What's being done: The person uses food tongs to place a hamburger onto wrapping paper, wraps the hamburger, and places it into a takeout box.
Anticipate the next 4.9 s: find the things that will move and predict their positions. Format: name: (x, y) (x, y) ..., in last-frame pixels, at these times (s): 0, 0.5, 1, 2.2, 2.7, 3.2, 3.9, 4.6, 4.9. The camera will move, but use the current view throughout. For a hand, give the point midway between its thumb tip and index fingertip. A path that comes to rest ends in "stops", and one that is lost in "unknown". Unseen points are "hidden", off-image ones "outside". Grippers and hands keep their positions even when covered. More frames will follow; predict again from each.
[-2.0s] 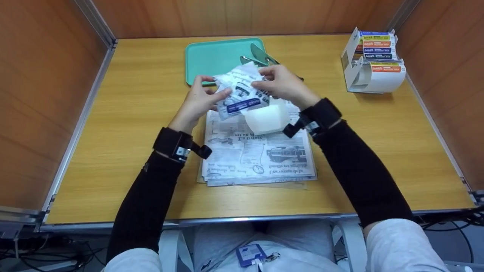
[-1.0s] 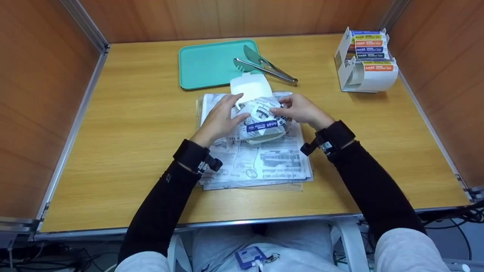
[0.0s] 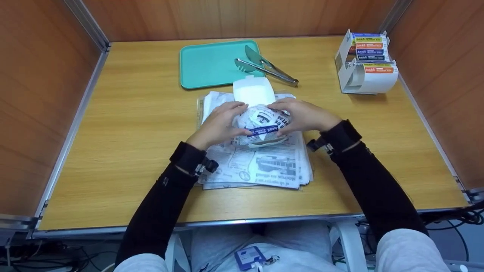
left hand: (246, 120) (244, 125) (247, 128) (249, 130) (251, 130) (250, 133) (247, 133) (247, 131) (245, 118)
right hand: (267, 122) (272, 125) (272, 130) (269, 132) (271, 131) (270, 133) stops

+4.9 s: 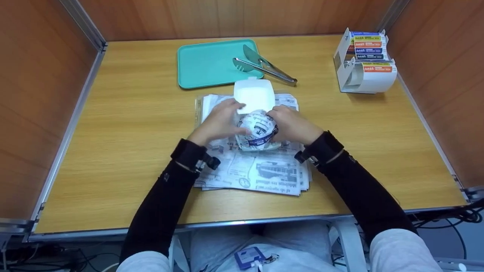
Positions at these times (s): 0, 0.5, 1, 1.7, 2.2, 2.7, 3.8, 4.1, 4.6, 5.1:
paper-wrapped hamburger: (258, 129) (256, 130) (254, 129) (250, 129) (250, 129) (251, 138) hidden hidden hidden hidden
white and orange clamshell takeout box: (256, 108) (256, 108) (255, 107) (253, 114) (252, 118) (251, 123) (257, 122) (258, 124) (258, 124) (253, 108)
left hand: (243, 118) (234, 102) (235, 100) (232, 102) (229, 108) (234, 127) (243, 122) (244, 123) (242, 124) (236, 109)
right hand: (265, 132) (265, 133) (262, 130) (269, 122) (264, 114) (259, 131) (260, 123) (260, 127) (261, 130) (258, 109)

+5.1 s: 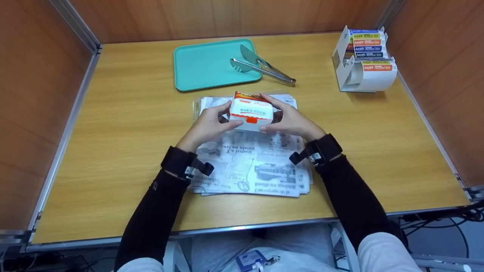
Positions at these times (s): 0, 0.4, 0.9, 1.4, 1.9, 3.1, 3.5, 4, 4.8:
left hand: (234, 112) (233, 112) (234, 116) (234, 116) (235, 111) (238, 112) (237, 111) (236, 108) (244, 112)
right hand: (257, 111) (256, 107) (251, 107) (248, 108) (248, 110) (245, 120) stops

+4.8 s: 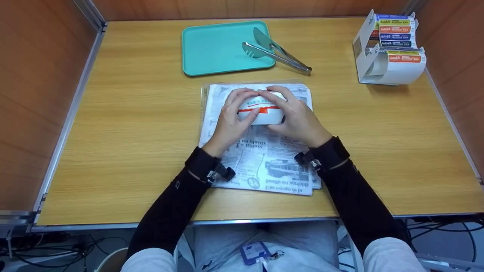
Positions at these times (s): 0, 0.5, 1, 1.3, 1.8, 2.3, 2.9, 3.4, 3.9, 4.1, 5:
left hand: (256, 102) (257, 102) (259, 105) (260, 110) (260, 113) (258, 112) (254, 106) (252, 99) (252, 99) (254, 100) (239, 96)
right hand: (259, 109) (257, 109) (260, 108) (259, 109) (257, 110) (260, 110) (257, 107) (264, 96) (263, 97) (267, 95) (270, 93)

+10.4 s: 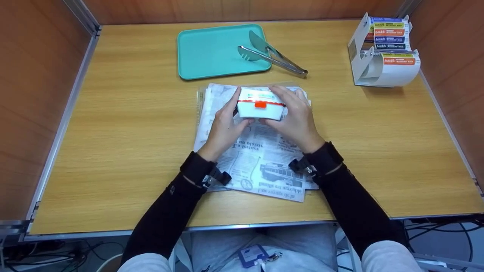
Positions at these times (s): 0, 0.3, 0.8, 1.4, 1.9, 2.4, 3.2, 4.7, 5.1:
left hand: (242, 104) (241, 105) (246, 104) (249, 109) (250, 109) (248, 107) (249, 107) (250, 112) (248, 114)

